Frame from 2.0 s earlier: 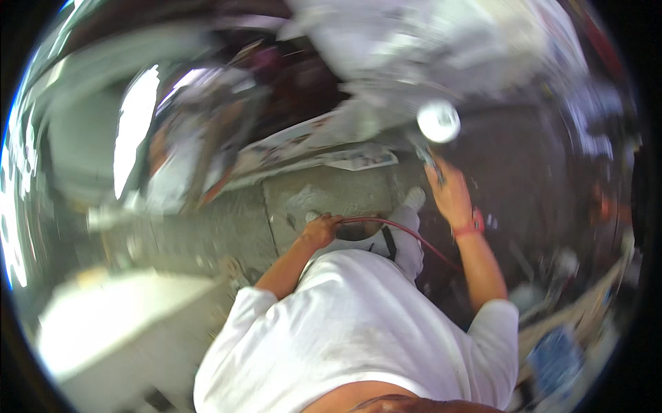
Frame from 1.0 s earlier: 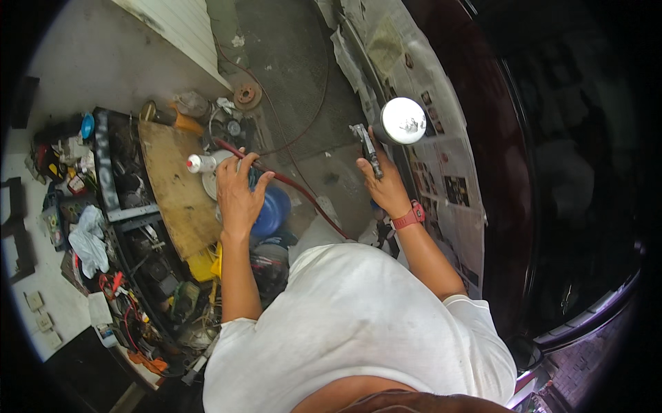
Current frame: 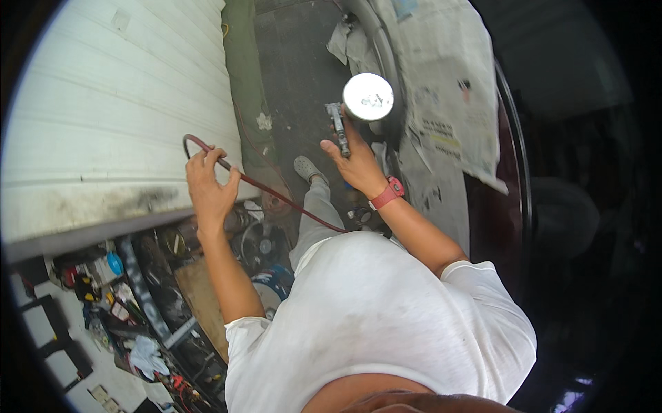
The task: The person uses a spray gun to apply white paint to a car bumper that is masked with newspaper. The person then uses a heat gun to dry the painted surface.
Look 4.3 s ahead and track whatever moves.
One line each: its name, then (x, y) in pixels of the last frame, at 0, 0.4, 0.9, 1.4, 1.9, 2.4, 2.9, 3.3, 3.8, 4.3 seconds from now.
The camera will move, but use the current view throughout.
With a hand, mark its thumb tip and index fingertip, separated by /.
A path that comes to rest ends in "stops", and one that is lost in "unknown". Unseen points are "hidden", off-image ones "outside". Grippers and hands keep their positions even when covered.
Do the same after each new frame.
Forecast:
metal paint spray gun: (339, 124) (309, 12) outside outside outside outside outside outside outside outside
round silver paint cup lid: (368, 97) (339, 3) outside outside outside outside outside outside outside outside
red air hose: (264, 188) (242, 58) (338, 18) stops
left hand: (232, 169)/(222, 154) (237, 62)/(224, 48) (241, 9)/(239, 7) outside outside outside outside outside outside outside
right hand: (324, 144)/(342, 114) (290, 22)/(317, 9) outside outside outside outside outside outside outside outside

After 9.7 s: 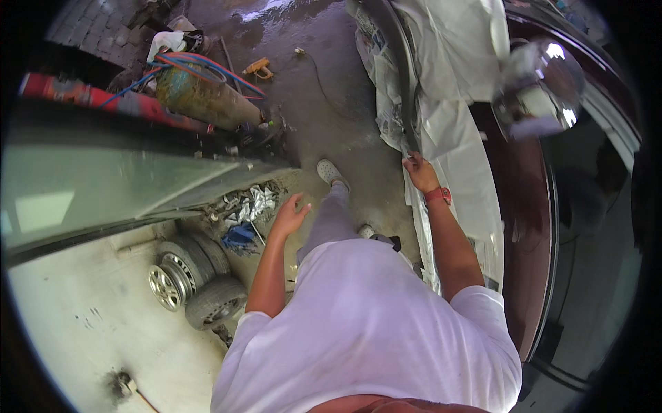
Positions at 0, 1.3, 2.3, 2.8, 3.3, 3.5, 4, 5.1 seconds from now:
orange heat gun: (258, 68) (258, 61) (288, 9) outside outside outside outside outside
black power cord: (322, 89) (322, 89) (264, 51) (288, 23) (285, 39) (277, 48) (253, 20) (256, 11)
left hand: (310, 206)/(301, 194) (271, 71)/(265, 78) (279, 25)/(280, 26) (280, 24)/(299, 16) (273, 21)/(271, 22) (260, 19)/(261, 18) (271, 5)/(264, 9) (273, 3)/(266, 7)
right hand: (403, 162)/(408, 156) (319, 67)/(328, 63) (281, 23)/(290, 29) outside outside (359, 9)/(355, 16) outside/(345, 5) outside/(341, 1)

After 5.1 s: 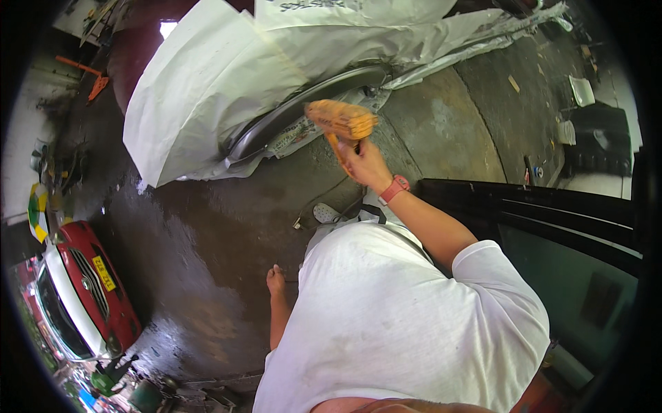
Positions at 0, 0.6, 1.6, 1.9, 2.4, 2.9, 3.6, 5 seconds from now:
orange heat gun: (341, 121) (426, 93) (421, 88) (382, 104) (242, 187) (315, 166) (394, 118) (310, 138)
black power cord: (291, 281) (318, 259) (325, 231) (298, 271) (288, 313) (284, 304) (299, 222) (283, 259)
left hand: (275, 263)/(282, 270) (302, 249)/(303, 259) (309, 239)/(308, 246) (285, 254)/(290, 261) (276, 297)/(282, 301) (273, 291)/(278, 296) (292, 239)/(290, 249) (267, 271)/(270, 276)
right hand: (341, 145)/(346, 141) (423, 100)/(420, 108) (416, 100)/(417, 101) (376, 125)/(378, 120) (258, 203)/(260, 187) (317, 183)/(323, 169) (388, 122)/(386, 124) (316, 158)/(323, 140)

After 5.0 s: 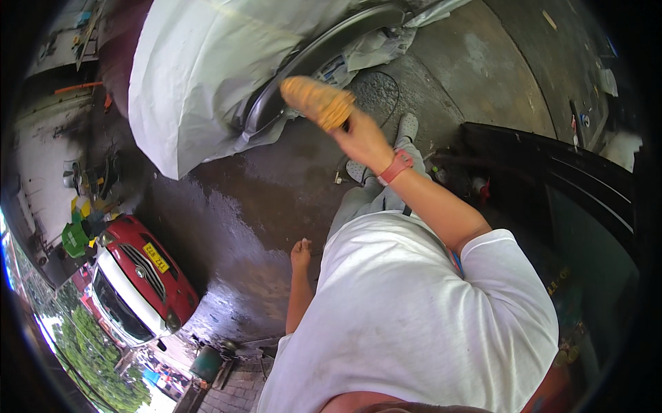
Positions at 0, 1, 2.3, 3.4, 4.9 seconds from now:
orange heat gun: (318, 102) (413, 71) (356, 96) (404, 56) (258, 151)
black power cord: (319, 225) (329, 194) (325, 225) (338, 228) (321, 258)
left hand: (305, 238)/(309, 242) (309, 217)/(313, 221) (322, 226)/(325, 228) (329, 218)/(334, 220) (316, 241)/(321, 242)
right hand: (329, 125)/(334, 102) (409, 85)/(411, 81) (359, 122)/(360, 114) (410, 83)/(412, 81) (275, 166)/(276, 148)

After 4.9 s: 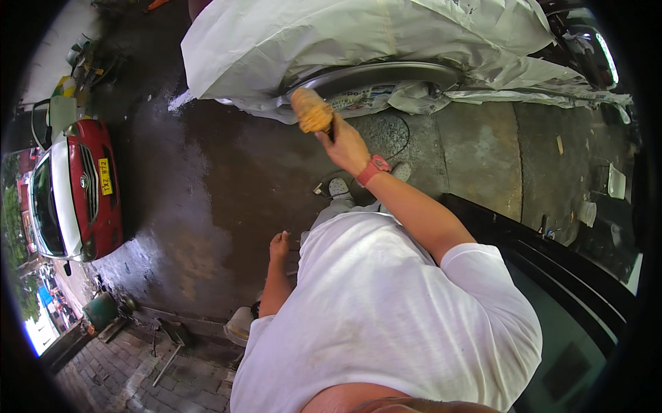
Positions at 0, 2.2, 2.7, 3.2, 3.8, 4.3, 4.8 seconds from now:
orange heat gun: (311, 112) (469, 117) (455, 123) (465, 111) (477, 109) (463, 99) (310, 132)
black power cord: (295, 244) (427, 143) (424, 156) (433, 153) (424, 153) (370, 161) (299, 199)
left hand: (285, 230)/(288, 233) (386, 159)/(376, 167) (388, 161)/(375, 166) (393, 161)/(383, 164) (376, 167)/(367, 170) (317, 174)/(312, 179) (267, 218)/(266, 223)
right hand: (319, 132)/(327, 118) (469, 116)/(463, 117) (456, 121)/(448, 122) (465, 119)/(461, 121) (475, 114)/(470, 118) (456, 114)/(459, 110) (322, 151)/(327, 134)

